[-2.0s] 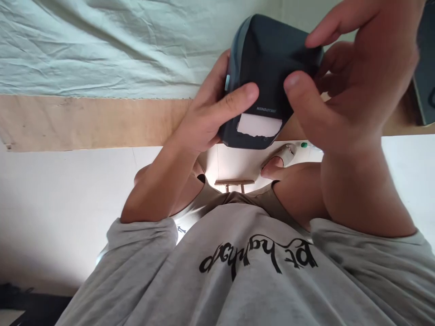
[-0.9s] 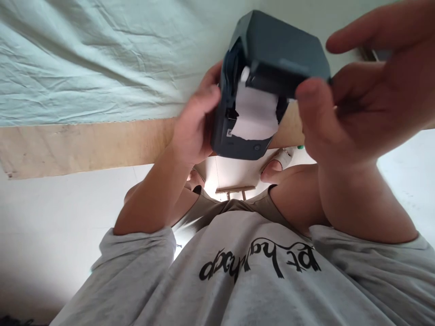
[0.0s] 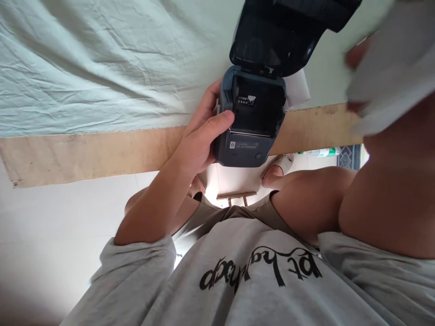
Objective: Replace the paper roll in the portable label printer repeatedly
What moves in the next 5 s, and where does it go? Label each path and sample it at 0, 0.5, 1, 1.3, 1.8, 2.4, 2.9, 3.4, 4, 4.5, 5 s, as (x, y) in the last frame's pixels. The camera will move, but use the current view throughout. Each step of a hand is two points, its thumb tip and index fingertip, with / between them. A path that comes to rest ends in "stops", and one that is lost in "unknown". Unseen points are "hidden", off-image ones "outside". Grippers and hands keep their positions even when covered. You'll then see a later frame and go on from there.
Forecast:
dark portable label printer: (253, 101) (252, 100) (249, 98) (246, 100) (251, 95) (247, 97) (251, 96) (247, 90) (248, 91) (253, 94) (253, 114)
thin paper roll with wide black core: (291, 92) (342, 54) (350, 54) stops
white paper roll with narrow core: (297, 88) (297, 88) (293, 83) (290, 109) (287, 116) (316, 105) (324, 95) (274, 103) (251, 103) (251, 124) hidden
left hand: (231, 104)/(240, 84) (230, 102)/(236, 83) (226, 100)/(233, 81) (224, 103)/(231, 83) (221, 97)/(231, 80) (218, 100)/(229, 78) (226, 104)/(234, 80) (228, 104)/(234, 77) (228, 103)/(238, 81) (244, 140)/(233, 74) (244, 131)/(238, 82)

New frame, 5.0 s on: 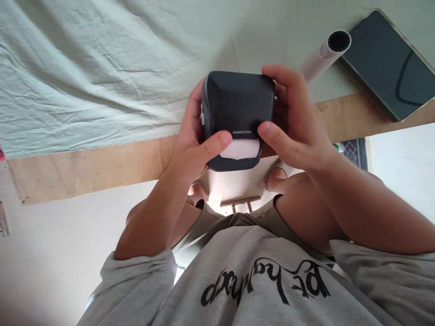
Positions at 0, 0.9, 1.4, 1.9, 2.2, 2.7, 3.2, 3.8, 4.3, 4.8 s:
dark portable label printer: (238, 118) (235, 120) (235, 118) (245, 103) (248, 102) (244, 106) (247, 105) stops
thin paper roll with wide black core: (326, 55) (326, 55) (326, 55) (326, 55) (326, 55) (326, 55) (326, 55) (323, 52) (323, 82) (340, 58)
white paper roll with narrow core: hidden hidden hidden (242, 122) (242, 130) (345, 78) (297, 93) (288, 95) stops
left hand: (228, 136)/(220, 89) (192, 100)/(227, 95) (191, 100)/(220, 110) (217, 106)/(237, 100) (225, 115)/(240, 109) (222, 110)/(238, 109) (222, 107)/(237, 104) (222, 108)/(238, 105) (222, 109)/(239, 107) (225, 111)/(239, 108)
right hand: (262, 125)/(264, 73) (256, 131)/(256, 81) (252, 148)/(263, 74) (291, 90)/(296, 89) (255, 127)/(250, 112) (329, 111)/(326, 79) (286, 113)/(296, 89) (310, 88)/(322, 34) (298, 106)/(306, 70) (319, 111)/(340, 41)

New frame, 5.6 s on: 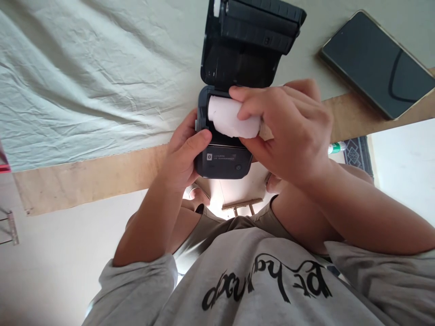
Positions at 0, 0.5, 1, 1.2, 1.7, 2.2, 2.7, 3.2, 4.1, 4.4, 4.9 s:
dark portable label printer: (228, 118) (229, 109) (230, 128) (223, 130) (223, 128) (218, 124) (224, 123) (227, 112) (236, 118) (232, 121) (233, 120)
thin paper roll with wide black core: (232, 116) (228, 134) hidden hidden hidden hidden hidden (226, 127) (234, 142) (266, 112) (313, 66)
left hand: (208, 124)/(221, 118) (220, 150)/(208, 93) (224, 155)/(211, 99) (210, 138)/(215, 112) (210, 133)/(215, 117) unknown
right hand: (247, 123)/(247, 119) (246, 157)/(250, 142) unknown

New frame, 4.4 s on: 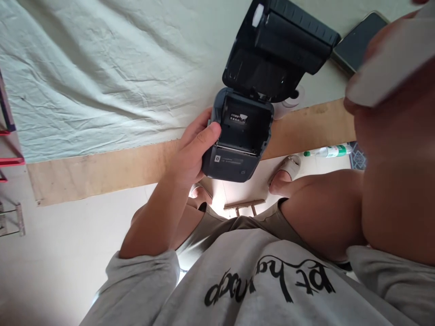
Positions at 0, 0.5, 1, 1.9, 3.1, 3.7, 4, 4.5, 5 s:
dark portable label printer: (243, 116) (244, 115) (242, 115) (237, 119) (236, 127) (231, 130) (231, 132) (232, 130) (240, 109)
thin paper roll with wide black core: (276, 108) (324, 65) (326, 68) stops
white paper roll with narrow core: (290, 101) (290, 101) (289, 99) (262, 110) hidden hidden hidden hidden (240, 127)
left hand: (215, 117)/(237, 116) (215, 115)/(236, 114) (218, 116)/(235, 115) (212, 108)/(230, 113) (228, 152)/(217, 95) (210, 116)/(225, 108) (198, 112)/(224, 118) (204, 118)/(217, 121) (212, 116)/(231, 112)

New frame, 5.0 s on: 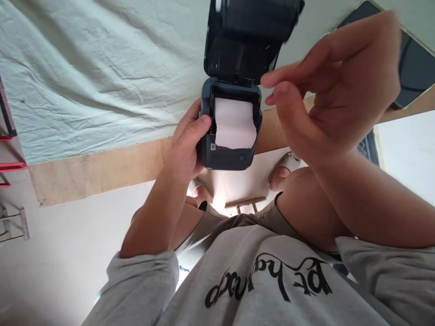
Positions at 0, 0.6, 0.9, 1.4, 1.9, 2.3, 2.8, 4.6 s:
dark portable label printer: (233, 101) (243, 109) (234, 111) (236, 109) (236, 108) (235, 109) (236, 108) (236, 125)
thin paper roll with wide black core: (318, 57) (318, 57) (318, 57) (318, 57) (318, 57) (326, 75) (358, 52) hidden
white paper roll with narrow core: (235, 120) (239, 131) (296, 91) (290, 96) (284, 99) stops
left hand: (206, 108)/(225, 105) (221, 117)/(236, 110) (212, 112)/(227, 107) (211, 112)/(225, 102) (211, 112)/(225, 102) (211, 113)/(226, 109) (211, 112)/(225, 106) (230, 147)/(221, 94)
right hand: (285, 89)/(283, 86) (245, 134)/(239, 108) (294, 118)/(292, 71) (271, 119)/(281, 89) (322, 83)/(332, 18) (320, 99)/(312, 66) (348, 78)/(381, 26) unknown

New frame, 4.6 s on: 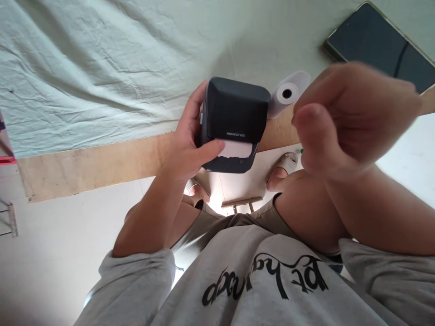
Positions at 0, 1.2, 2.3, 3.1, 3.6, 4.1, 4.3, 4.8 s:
dark portable label printer: (235, 122) (227, 109) (233, 99) (230, 97) (230, 108) (236, 108) stops
thin paper roll with wide black core: hidden hidden (229, 122) (227, 118) (292, 94) (364, 67) (346, 63) (341, 63)
left hand: (228, 144)/(220, 90) (180, 92)/(224, 90) (189, 87)/(219, 103) (194, 101)/(218, 111) (203, 112)/(222, 113) (208, 111)/(226, 113) (209, 107)/(228, 111) (209, 106)/(230, 107)

